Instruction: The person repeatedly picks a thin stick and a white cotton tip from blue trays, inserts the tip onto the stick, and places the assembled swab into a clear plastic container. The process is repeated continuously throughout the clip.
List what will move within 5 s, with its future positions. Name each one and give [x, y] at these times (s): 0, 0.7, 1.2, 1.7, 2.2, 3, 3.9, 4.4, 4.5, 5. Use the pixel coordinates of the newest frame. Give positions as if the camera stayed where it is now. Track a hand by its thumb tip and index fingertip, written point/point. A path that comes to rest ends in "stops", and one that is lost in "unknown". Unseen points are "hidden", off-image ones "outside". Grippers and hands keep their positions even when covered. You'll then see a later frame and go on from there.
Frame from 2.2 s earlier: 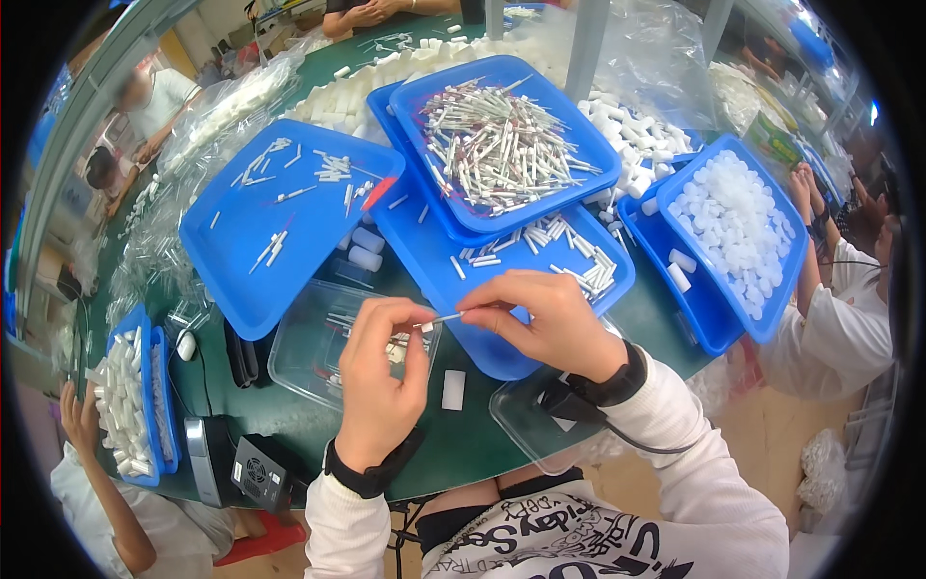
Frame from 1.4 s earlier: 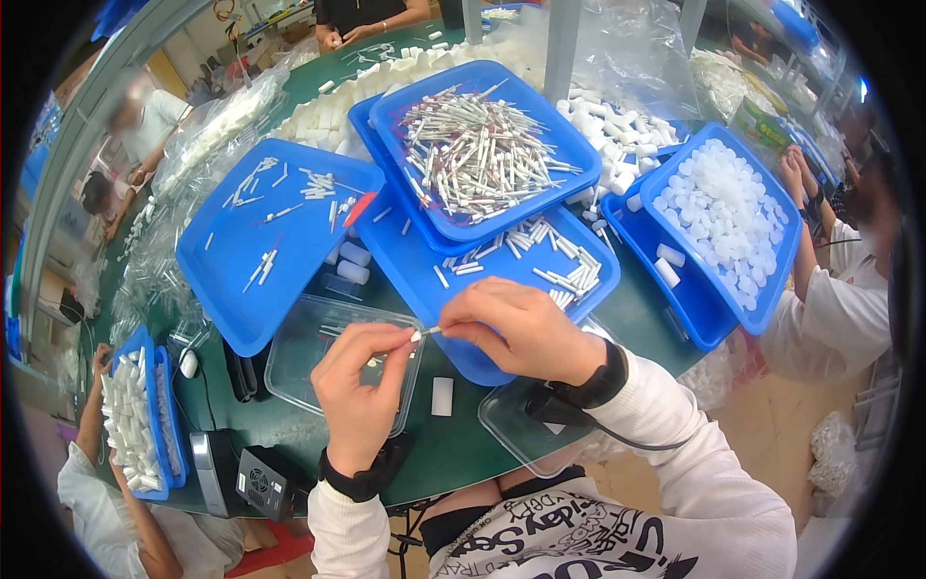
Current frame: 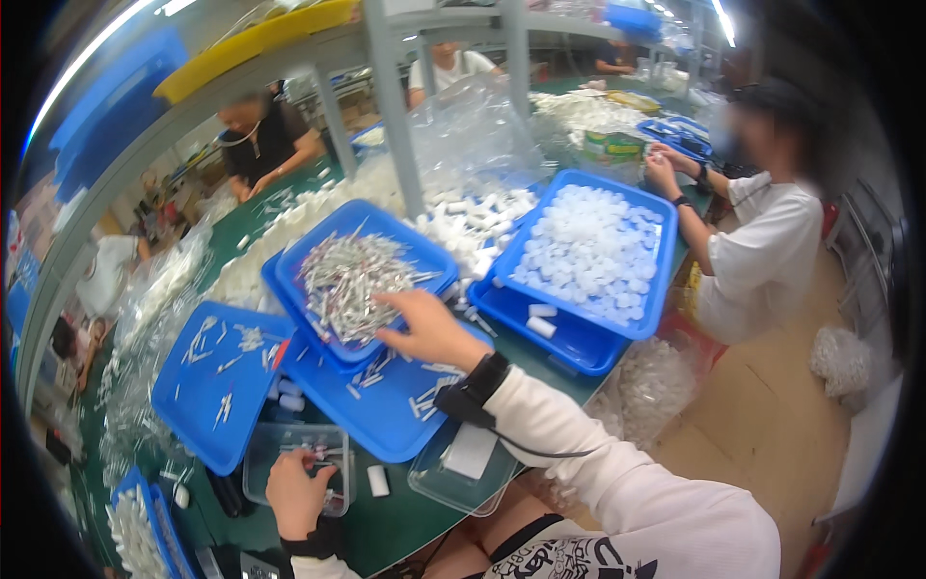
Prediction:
small white tube tip: hidden hidden hidden [411, 355] [355, 422] [362, 431] [355, 429] [363, 420] [363, 418] hidden
left hand: [331, 472]/[311, 463] [317, 475]/[311, 470] [330, 486]/[325, 471] [310, 450]/[307, 445] [347, 437]/[348, 426] [361, 441]/[348, 429] [346, 440]/[331, 425] [343, 437]/[331, 423] [350, 438]/[332, 417] [330, 470]/[320, 456]
right hand: [383, 336]/[377, 299] [435, 357]/[435, 342] [435, 354]/[432, 350] [386, 363]/[381, 353] [366, 423]/[355, 413] [373, 433]/[363, 428] [363, 430]/[363, 421] [369, 427]/[369, 412] [371, 422]/[374, 414] [387, 313]/[393, 271]

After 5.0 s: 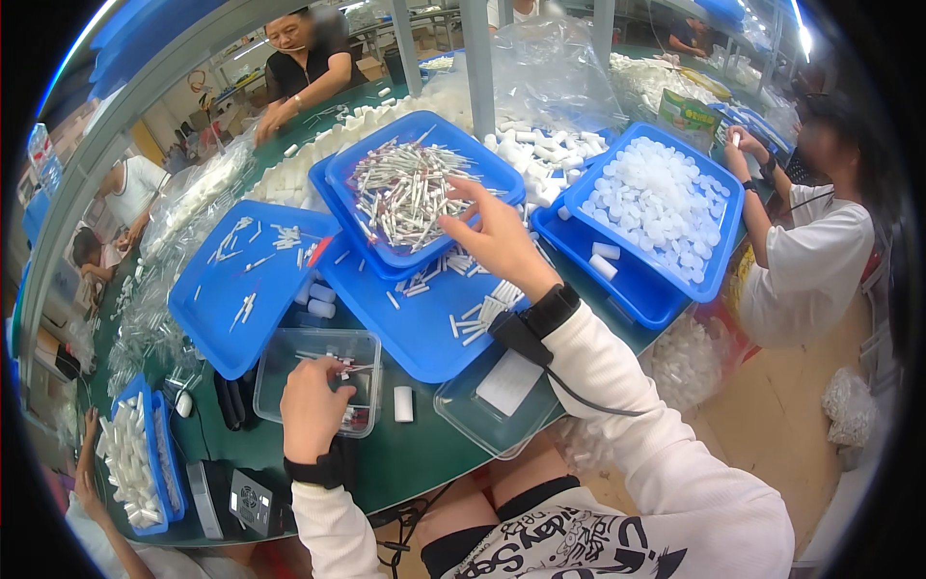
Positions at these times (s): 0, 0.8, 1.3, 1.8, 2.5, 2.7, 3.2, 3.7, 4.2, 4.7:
thin wired stick with white end: hidden hidden [331, 327] [337, 372] [341, 353] [334, 341] [337, 329] stops
beige handbag: hidden hidden hidden hidden hidden hidden [536, 461] [673, 489] [774, 449] [805, 415]
left hand: [347, 389]/[339, 372] [329, 359]/[319, 358] [331, 352]/[326, 351] [331, 390]/[327, 383] [339, 377]/[332, 375] [330, 368]/[325, 368] [333, 350]/[328, 352] stops
right hand: [443, 221]/[454, 180] [532, 300]/[523, 272] [530, 409]/[532, 403] [497, 350]/[502, 346] [506, 383]/[506, 376] [498, 417]/[494, 409] [552, 465]/[542, 457] [739, 484]/[736, 472] [835, 452]/[833, 443] [869, 380]/[865, 377]

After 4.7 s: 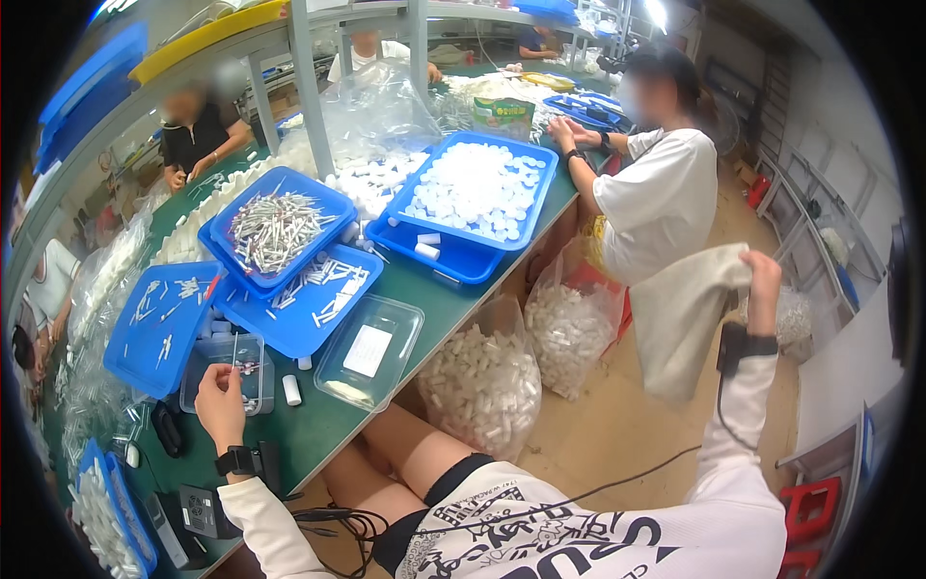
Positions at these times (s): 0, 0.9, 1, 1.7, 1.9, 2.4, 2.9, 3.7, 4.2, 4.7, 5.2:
thin wired stick with white end: [234, 352] [237, 354] [239, 353] [236, 348] [228, 343] [243, 302] [229, 312] [243, 309] [248, 314] stops
beige handbag: [684, 314] [627, 304] [628, 307] [635, 299] [623, 290] [631, 269] [646, 243] [436, 192] stops
left hand: [233, 369]/[232, 372] [235, 371]/[234, 374] [235, 371]/[233, 373] [229, 367]/[228, 369] [223, 362]/[218, 359] [232, 327]/[229, 326] [225, 336]/[225, 333] [241, 335]/[246, 329] [236, 340]/[232, 328] [232, 341]/[228, 328] [228, 341]/[227, 327]
right hand: [745, 258]/[740, 259] [693, 240]/[688, 245] [693, 242]/[688, 246] [695, 245]/[691, 249] [692, 238]/[689, 242] [680, 233]/[681, 236] [671, 227]/[689, 213] [350, 280]/[347, 273] [274, 286]/[280, 288] [262, 302]/[248, 307] [271, 308]/[261, 314]

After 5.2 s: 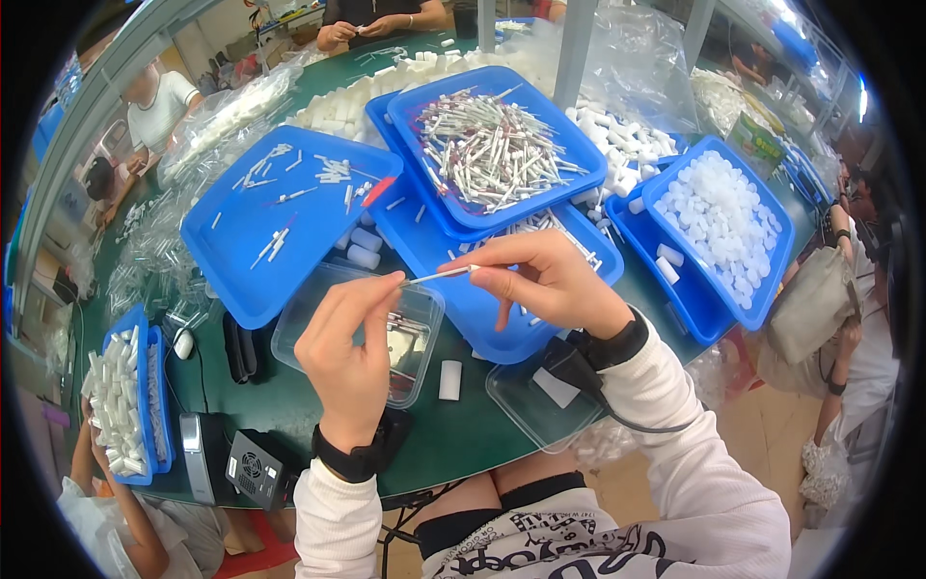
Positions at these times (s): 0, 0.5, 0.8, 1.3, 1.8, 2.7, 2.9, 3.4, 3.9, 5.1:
thin wired stick with white end: hidden hidden hidden hidden hidden hidden [359, 290] [362, 278] [396, 295] [409, 272]
small white tube tip: [473, 268] [472, 273] [463, 283] [446, 289] hidden hidden hidden hidden hidden hidden
beige handbag: [812, 303] [812, 303] [812, 303] [812, 303] [812, 303] [812, 303] [812, 303] [812, 303] [812, 303] [730, 404]
left hand: [387, 292]/[395, 274] [396, 296]/[403, 279] [406, 303]/[414, 291] [412, 307]/[414, 294] [362, 311]/[349, 281] [359, 311]/[360, 297] [343, 296]/[347, 281] [365, 285]/[367, 270] [377, 298]/[377, 291] [388, 275]/[390, 267]
right hand: [479, 275]/[455, 271] [480, 281]/[458, 278] [465, 291]/[466, 288] [463, 294]/[455, 284] [508, 211]/[512, 177] [546, 270]/[544, 243] [556, 277]/[551, 249] [548, 263]/[530, 251] [590, 301]/[608, 262] [763, 391]/[776, 379]

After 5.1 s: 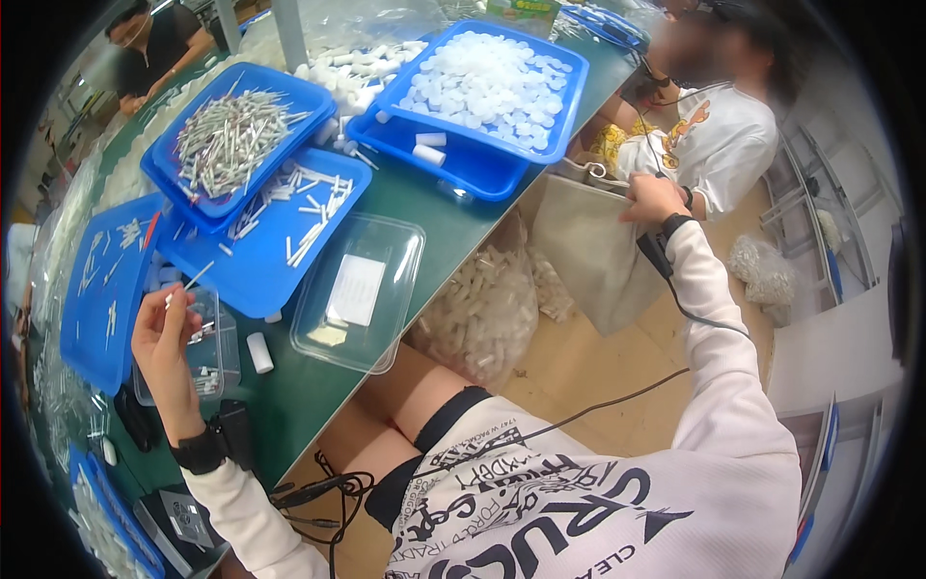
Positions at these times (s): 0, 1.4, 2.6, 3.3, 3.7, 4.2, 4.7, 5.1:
thin wired stick with white end: [191, 282] [192, 276] [165, 307] [181, 269] [194, 269] [191, 271] [191, 278] [184, 280]
left hand: [174, 294]/[178, 287] [186, 292]/[185, 284] [145, 321]/[147, 314] [161, 293]/[164, 278] [177, 300]/[177, 290] [179, 308]/[173, 293] [175, 314]/[171, 300] [173, 318]/[169, 302]
right hand: [626, 221]/[636, 204] [395, 288]/[401, 284] [406, 261]/[417, 258] [453, 261]/[442, 260] [307, 240]/[300, 235] [223, 237]/[209, 227] [225, 252]/[206, 248] [204, 253]/[193, 253]

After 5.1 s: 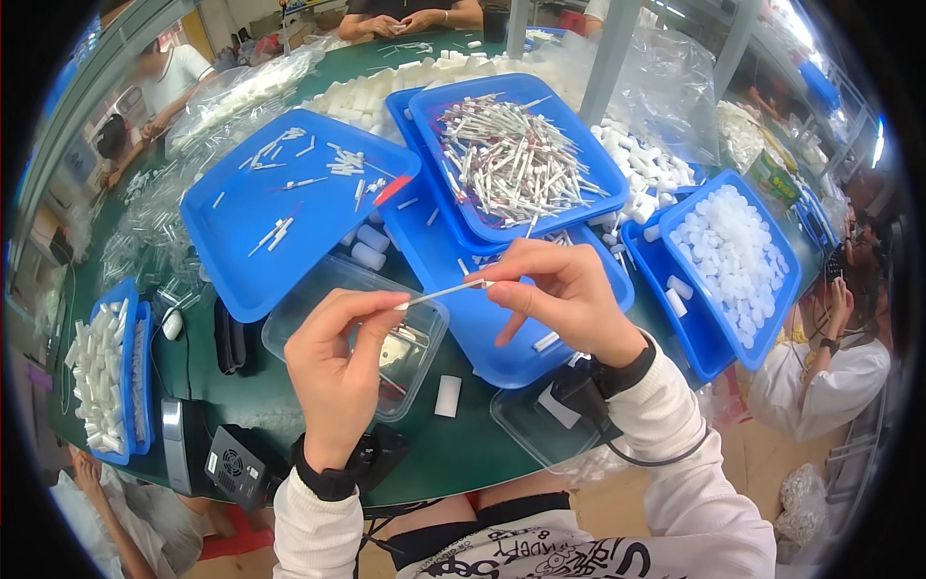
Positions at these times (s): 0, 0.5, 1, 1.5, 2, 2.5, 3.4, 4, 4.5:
thin wired stick with white end: [438, 294] [446, 309] [469, 322] hidden hidden hidden hidden hidden hidden
thin wired stick with white end: hidden hidden hidden hidden [351, 311] [391, 311] [423, 307] [463, 333] [477, 327]
small white tube tip: [488, 285] [459, 305] [479, 319] hidden hidden hidden hidden hidden hidden
small white tube tip: hidden hidden hidden hidden hidden hidden [466, 313] [471, 331] [486, 330]
left hand: [391, 314]/[398, 297] [416, 325]/[426, 307] [437, 333]/[434, 304] [370, 346]/[368, 326] [354, 310]/[344, 310] [358, 298]/[372, 282] [392, 307]/[393, 289] [441, 342]/[442, 327] [438, 331]/[427, 291]
right hand: [491, 293]/[469, 277] [468, 311]/[472, 295] [462, 331]/[460, 302] [524, 225]/[546, 167] [557, 281]/[557, 273] [471, 332]/[461, 317] [473, 326]/[456, 307] [473, 340]/[475, 318] [507, 326]/[507, 316]

